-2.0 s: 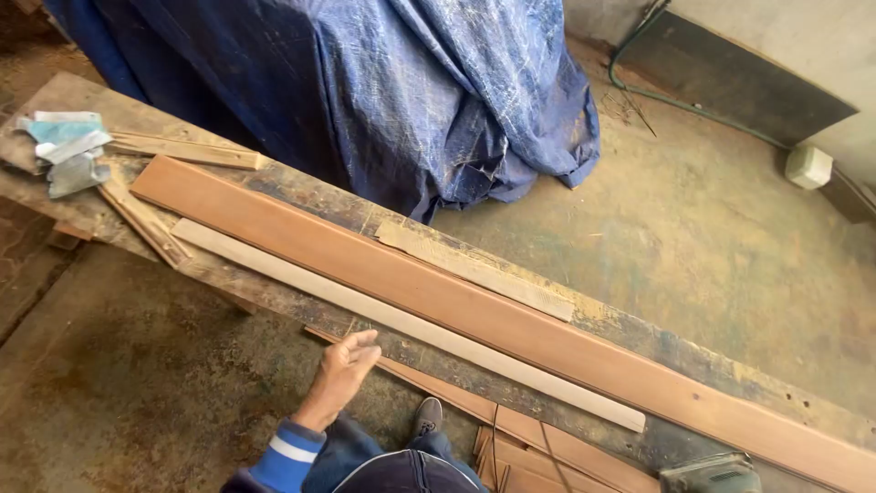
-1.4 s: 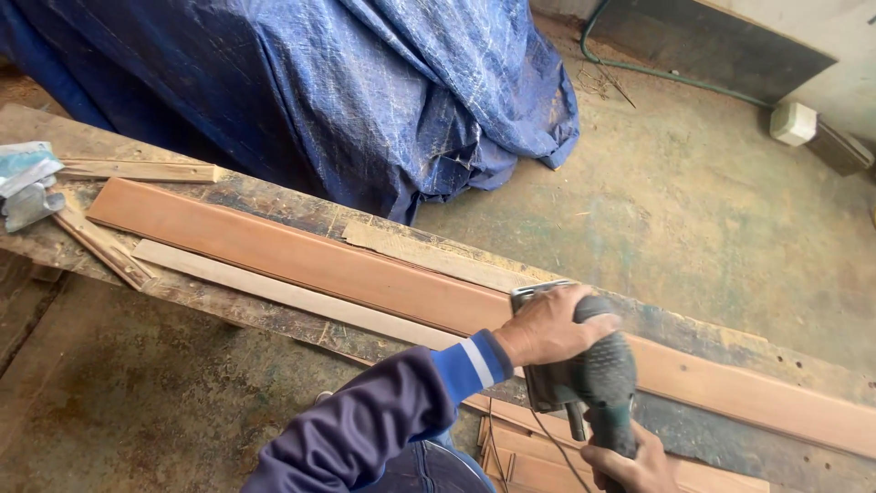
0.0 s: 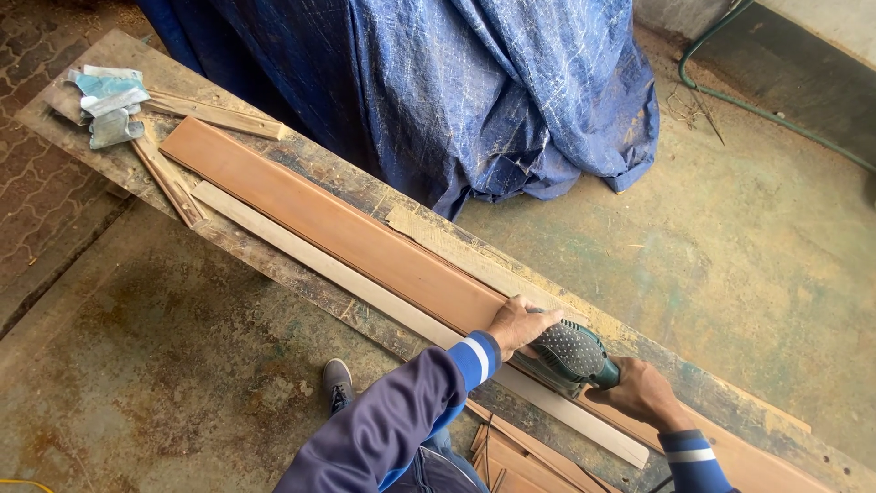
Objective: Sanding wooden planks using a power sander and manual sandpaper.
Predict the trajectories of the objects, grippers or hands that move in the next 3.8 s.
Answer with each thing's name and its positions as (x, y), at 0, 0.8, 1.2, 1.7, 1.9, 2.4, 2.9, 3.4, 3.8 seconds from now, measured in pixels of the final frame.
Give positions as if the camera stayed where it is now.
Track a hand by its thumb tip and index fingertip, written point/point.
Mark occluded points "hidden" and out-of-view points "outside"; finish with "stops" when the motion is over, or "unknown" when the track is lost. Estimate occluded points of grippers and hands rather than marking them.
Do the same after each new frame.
green power sander: (564, 355) (514, 327) (476, 305) (422, 265) (394, 246) (324, 195) (242, 145) (195, 118) (221, 130)
left hand: (562, 315)/(538, 310) (506, 283)/(494, 283) (465, 261)/(457, 262) (405, 219)/(407, 222) (371, 194)/(377, 198) (292, 146)/(307, 152) (218, 103)/(236, 112) (164, 73)/(183, 82) (199, 87)/(215, 97)
right hand: (591, 395)/(598, 385) (539, 362)/(546, 348) (499, 340)/(506, 325) (444, 301)/(454, 288) (414, 277)/(427, 266) (345, 226)/(361, 215) (258, 172)/(276, 166) (215, 151)/(235, 145) (229, 159)/(251, 155)

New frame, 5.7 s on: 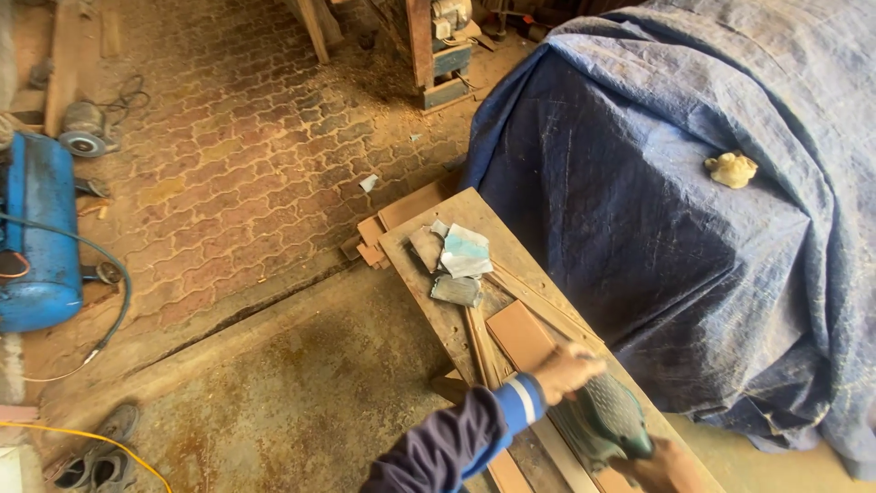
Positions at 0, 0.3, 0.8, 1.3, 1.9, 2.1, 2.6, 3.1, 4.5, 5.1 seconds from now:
green power sander: (605, 415) (558, 349) (529, 312) (585, 369) outside outside (659, 482) (538, 348) outside outside
left hand: (604, 364)/(599, 362) (553, 301)/(552, 308) (525, 266)/(524, 272) (589, 321)/(582, 324) outside/(742, 469) outside (673, 437)/(668, 427) (537, 307)/(537, 304) outside outside
right hand: (616, 482)/(623, 474) (569, 391)/(578, 391) (537, 348)/(550, 341) (589, 411)/(602, 414) outside outside outside (540, 397)/(560, 395) outside outside

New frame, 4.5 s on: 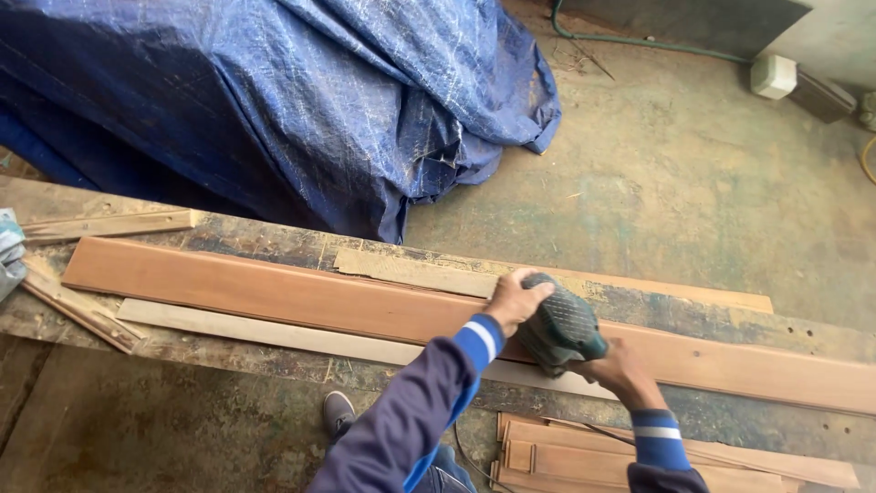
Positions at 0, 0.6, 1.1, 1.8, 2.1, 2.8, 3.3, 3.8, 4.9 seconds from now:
green power sander: (558, 326) (562, 331) (437, 319) (336, 313) (433, 332) (645, 340) (547, 347) (426, 336) (746, 355)
left hand: (550, 287)/(544, 275) (558, 294)/(549, 282) (424, 281)/(425, 272) (318, 282)/(322, 271) (419, 295)/(418, 286) (660, 303)/(631, 288) (542, 310)/(531, 299) (410, 309)/(409, 298) (785, 417)/(776, 377)
right hand: (567, 365)/(583, 368) (570, 371)/(587, 379) (442, 358)/(463, 362) (365, 354)/(376, 345) (443, 373)/(457, 352) (657, 387)/(666, 386) (564, 383)/(575, 372) (451, 373)/(467, 356) (746, 403)/(752, 412)

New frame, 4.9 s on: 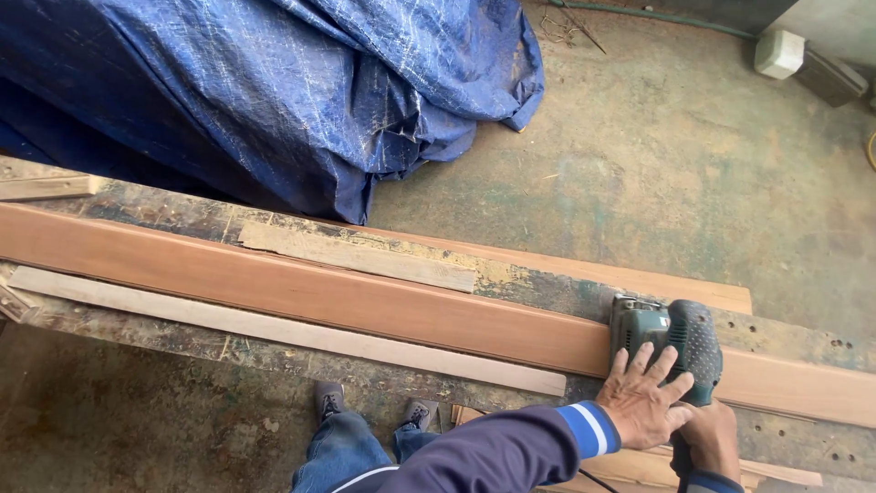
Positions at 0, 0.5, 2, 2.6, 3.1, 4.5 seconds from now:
green power sander: (671, 349) (593, 329) (385, 354) (578, 356) (513, 315) (174, 284)
left hand: (690, 417)/(688, 374) (615, 339)/(592, 294) (403, 289)/(388, 307) (590, 308)/(583, 296) (530, 254)/(517, 256) (160, 228)/(165, 236)
right hand: (674, 400)/(681, 408) (596, 379)/(610, 393) (375, 394)/(407, 382) (575, 400)/(594, 404) unknown

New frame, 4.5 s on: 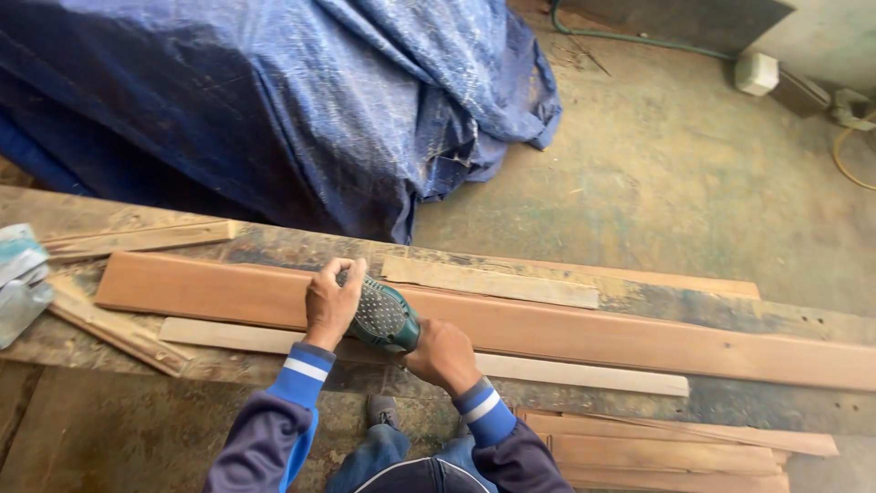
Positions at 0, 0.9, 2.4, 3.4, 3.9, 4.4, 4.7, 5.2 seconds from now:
green power sander: (379, 314) (729, 350) (716, 338) (625, 336) (611, 345) (579, 343) (557, 335) (523, 310)
left hand: (363, 262)/(356, 268) (741, 346)/(736, 306) (715, 340)/(734, 307) (618, 348)/(638, 308) (604, 357)/(623, 321) (569, 350)/(587, 314) (548, 337)/(562, 302) (520, 283)/(516, 266)
right hand: (395, 355)/(415, 336) (721, 391)/(731, 399) (707, 375)/(716, 383) (620, 377)/(631, 383) (605, 391)/(616, 394) (574, 388)/(586, 391) (555, 377)/(569, 380) (527, 349)/(542, 352)

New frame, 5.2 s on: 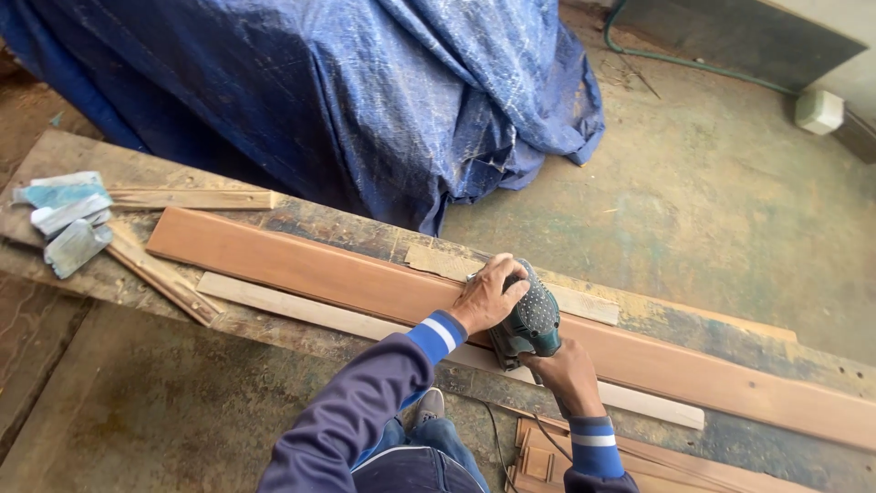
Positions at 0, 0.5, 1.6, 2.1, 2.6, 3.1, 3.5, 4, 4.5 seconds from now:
green power sander: (524, 315) (478, 298) (366, 272) (287, 245) (212, 230) (156, 212) (141, 204) (221, 214) (314, 234)
left hand: (525, 287)/(523, 270) (480, 242)/(464, 250) (331, 220)/(332, 236) (248, 192)/(256, 208) (169, 174)/(185, 192) (110, 155)/(127, 173) (103, 150)/(116, 173) (195, 157)/(204, 182) (286, 169)/(291, 195)
right hand: (522, 355)/(538, 360) (486, 334)/(501, 324) (390, 300)/(400, 278) (313, 276)/(328, 253) (235, 263)/(259, 241) (181, 244)/(208, 225) (163, 238)/(194, 221) (235, 248)/(255, 234) (344, 269)/(360, 264)

